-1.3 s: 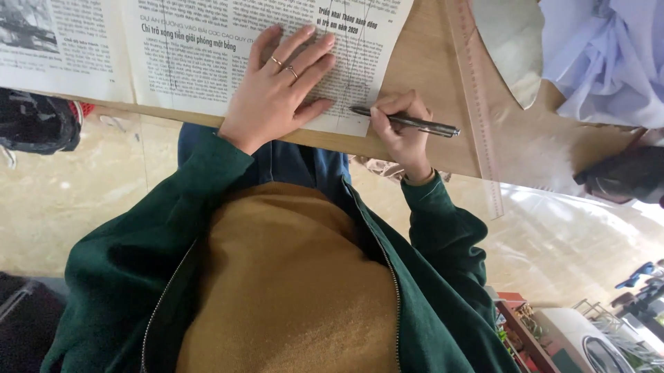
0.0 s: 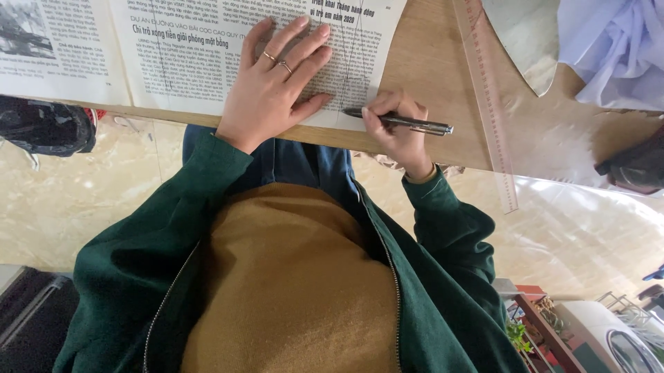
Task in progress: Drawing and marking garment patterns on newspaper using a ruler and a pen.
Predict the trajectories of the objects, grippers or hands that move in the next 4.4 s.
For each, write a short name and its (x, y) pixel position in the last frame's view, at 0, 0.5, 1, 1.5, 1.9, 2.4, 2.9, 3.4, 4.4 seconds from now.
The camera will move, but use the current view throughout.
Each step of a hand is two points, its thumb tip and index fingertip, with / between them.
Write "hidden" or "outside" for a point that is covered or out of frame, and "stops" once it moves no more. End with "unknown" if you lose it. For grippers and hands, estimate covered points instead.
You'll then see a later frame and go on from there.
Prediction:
black pen: (398, 120) (399, 119) (401, 112) (404, 110) (410, 110) (403, 113) (408, 116) (399, 121) (397, 120)
right hand: (363, 110)/(375, 114) (365, 105)/(378, 109) (369, 98)/(381, 102) (369, 97)/(381, 100) (380, 89)/(390, 96) (376, 93)/(386, 100) (386, 91)/(393, 103) (384, 96)/(389, 108) (366, 102)/(377, 110)

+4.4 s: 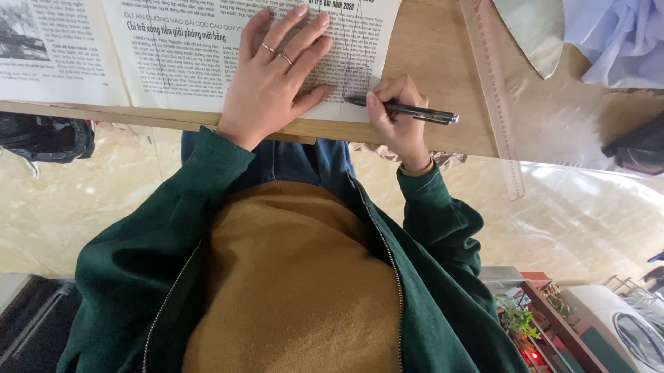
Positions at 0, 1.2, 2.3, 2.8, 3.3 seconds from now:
right hand: (370, 92)/(381, 100) (374, 84)/(385, 93) (389, 78)/(395, 91) (380, 84)/(389, 95) (379, 84)/(388, 95)

